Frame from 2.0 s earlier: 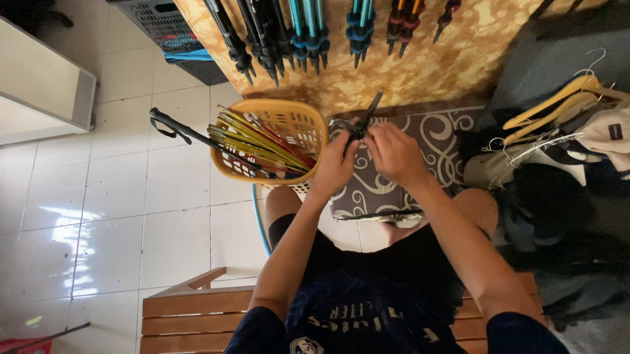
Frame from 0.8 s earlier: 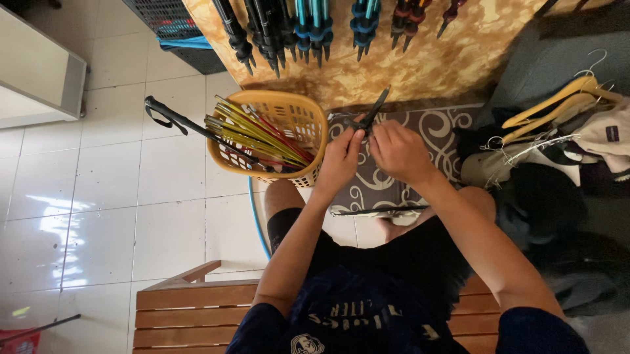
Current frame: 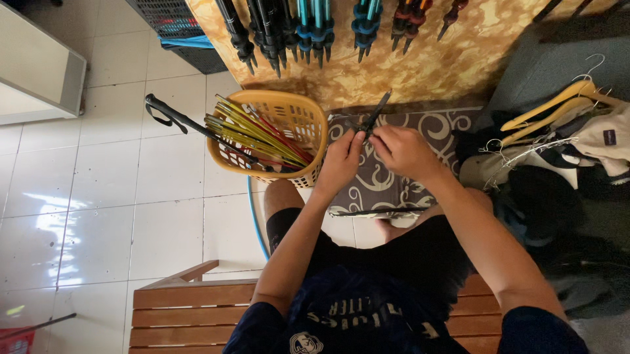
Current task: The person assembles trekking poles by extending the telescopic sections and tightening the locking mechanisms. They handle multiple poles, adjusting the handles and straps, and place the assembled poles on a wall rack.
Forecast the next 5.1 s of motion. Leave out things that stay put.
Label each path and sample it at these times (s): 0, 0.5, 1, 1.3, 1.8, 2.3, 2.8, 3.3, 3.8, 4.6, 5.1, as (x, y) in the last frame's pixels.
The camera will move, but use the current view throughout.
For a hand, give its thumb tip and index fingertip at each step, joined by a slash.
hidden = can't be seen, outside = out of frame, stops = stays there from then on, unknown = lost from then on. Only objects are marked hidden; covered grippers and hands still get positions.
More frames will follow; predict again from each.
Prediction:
black telescopic trekking pole: (358, 135) (356, 139) (357, 139) (356, 139) (356, 139) (356, 140) (357, 139) (342, 139) (341, 137) (379, 124) (364, 132)
left hand: (361, 133)/(357, 152) (366, 137)/(364, 151) (365, 136)/(362, 150) (364, 135)/(363, 150) (366, 135)/(360, 147) (365, 137)/(363, 149) (365, 136)/(361, 150) (354, 140)/(351, 150) (348, 138)/(348, 140) (391, 123)/(383, 144) (379, 131)/(367, 149)
right hand: (372, 139)/(374, 137) (373, 139)/(377, 138) (374, 139)/(380, 138) (372, 139)/(376, 136) (372, 142)/(376, 139) (373, 140)/(379, 137) (373, 142)/(376, 143) (358, 145)/(363, 141) (358, 141)/(360, 144) (395, 129)/(396, 125) (383, 134)/(382, 136)

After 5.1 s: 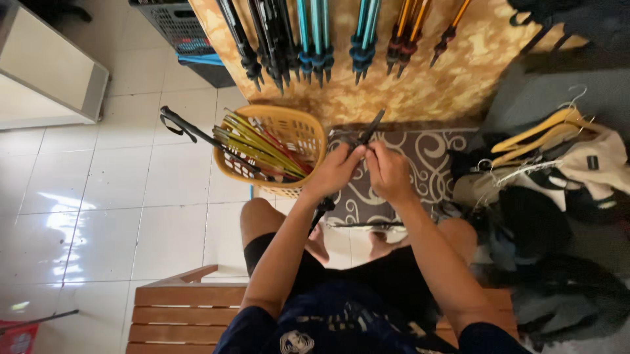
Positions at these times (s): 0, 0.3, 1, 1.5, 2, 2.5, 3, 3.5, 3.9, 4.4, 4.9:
black telescopic trekking pole: (352, 150) (345, 153) (348, 158) (350, 165) (345, 165) (343, 164) (343, 164) (339, 161) (341, 164) (343, 166) (344, 169)
left hand: (366, 149)/(356, 165) (356, 152)/(351, 170) (355, 158)/(356, 165) (361, 166)/(352, 178) (357, 161)/(351, 172) (352, 161)/(348, 171) (353, 161)/(349, 173) (346, 156)/(344, 174) (350, 165)/(345, 179) (341, 159)/(349, 171) (342, 165)/(351, 174)
right hand: (369, 152)/(369, 154) (362, 155)/(361, 154) (363, 158)/(365, 160) (366, 147)/(366, 145) (355, 145)/(359, 145) (351, 146)/(353, 146) (354, 148)/(357, 147) (355, 155)/(359, 154) (357, 167)/(361, 165) (356, 164)/(357, 163) (349, 160)/(360, 155)

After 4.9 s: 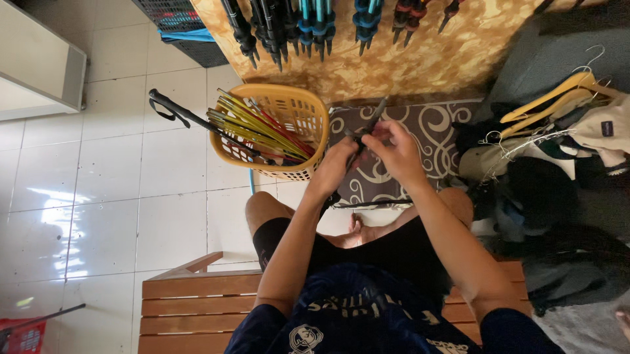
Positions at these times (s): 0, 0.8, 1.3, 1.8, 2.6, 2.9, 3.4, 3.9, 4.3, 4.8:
left hand: (354, 142)/(363, 151) (357, 136)/(362, 131) (357, 141)/(364, 115) (360, 137)/(371, 133) (357, 139)/(360, 152) (356, 141)/(365, 145) (360, 141)/(370, 140) (367, 153)/(365, 126) (369, 153)/(367, 135) (367, 153)/(362, 132)
right hand: (363, 136)/(375, 131) (370, 129)/(374, 122) (364, 139)/(366, 135) (367, 140)/(369, 137) (369, 141)/(370, 142) (366, 143)/(369, 140) (370, 144)/(375, 146) (364, 140)/(368, 140) (357, 136)/(363, 139) (353, 136)/(358, 132)

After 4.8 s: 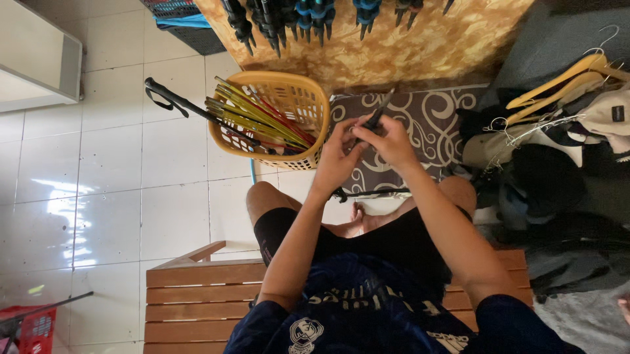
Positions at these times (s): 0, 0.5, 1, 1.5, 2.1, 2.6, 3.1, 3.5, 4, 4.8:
black telescopic trekking pole: (356, 142) (348, 161) (346, 165) (346, 164) (345, 157) (349, 158) stops
left hand: (366, 143)/(361, 121) (353, 167)/(359, 152) (357, 167)/(359, 164) (360, 175)/(349, 155) (357, 159)/(355, 146) (361, 160)/(358, 147) (364, 158)/(361, 151) (364, 161)/(362, 154) (361, 162)/(358, 160) (364, 163)/(362, 150)
right hand: (352, 126)/(357, 122) (366, 110)/(382, 120) (363, 123)/(372, 120) (368, 117)/(376, 112) (365, 131)/(367, 129) (371, 138)/(371, 135) (361, 147)/(368, 143) (367, 152)/(365, 149) (369, 146)/(371, 132) (369, 146)/(378, 138)

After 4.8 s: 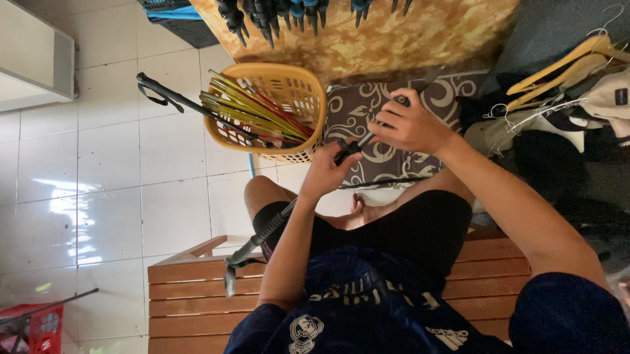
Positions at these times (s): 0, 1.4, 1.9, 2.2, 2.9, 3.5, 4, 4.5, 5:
left hand: (362, 154)/(359, 140) (358, 154)/(355, 141) (358, 150)/(355, 149) (353, 149)/(340, 162) (356, 148)/(344, 161) stops
right hand: (367, 136)/(375, 128) (362, 137)/(366, 128) (361, 135)/(366, 127) (360, 130)/(365, 119) (360, 133)/(371, 123) (357, 135)/(370, 124) (359, 135)/(371, 125) (361, 136)/(373, 121) (363, 137)/(379, 122)

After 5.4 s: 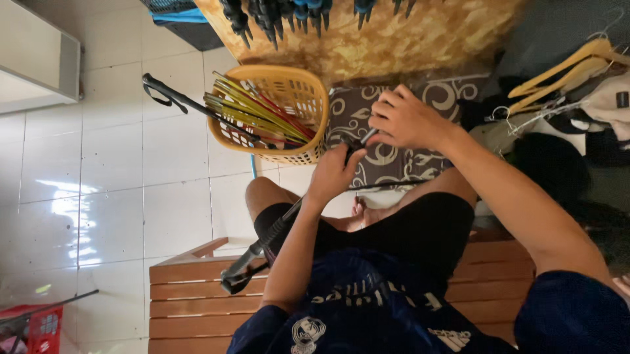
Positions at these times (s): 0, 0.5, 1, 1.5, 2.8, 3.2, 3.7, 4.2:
left hand: (362, 148)/(349, 164) (361, 153)/(347, 167) (363, 150)/(354, 167) (364, 144)/(352, 160) (370, 150)/(351, 157) (362, 148)/(349, 164) (368, 149)/(351, 160) (361, 147)/(355, 133)
right hand: (365, 140)/(380, 124) (364, 143)/(379, 128) (366, 144)/(379, 129) (367, 133)/(369, 108) (367, 135)/(378, 116) (366, 140)/(375, 117) (370, 140)/(380, 120) (371, 133)/(385, 113)

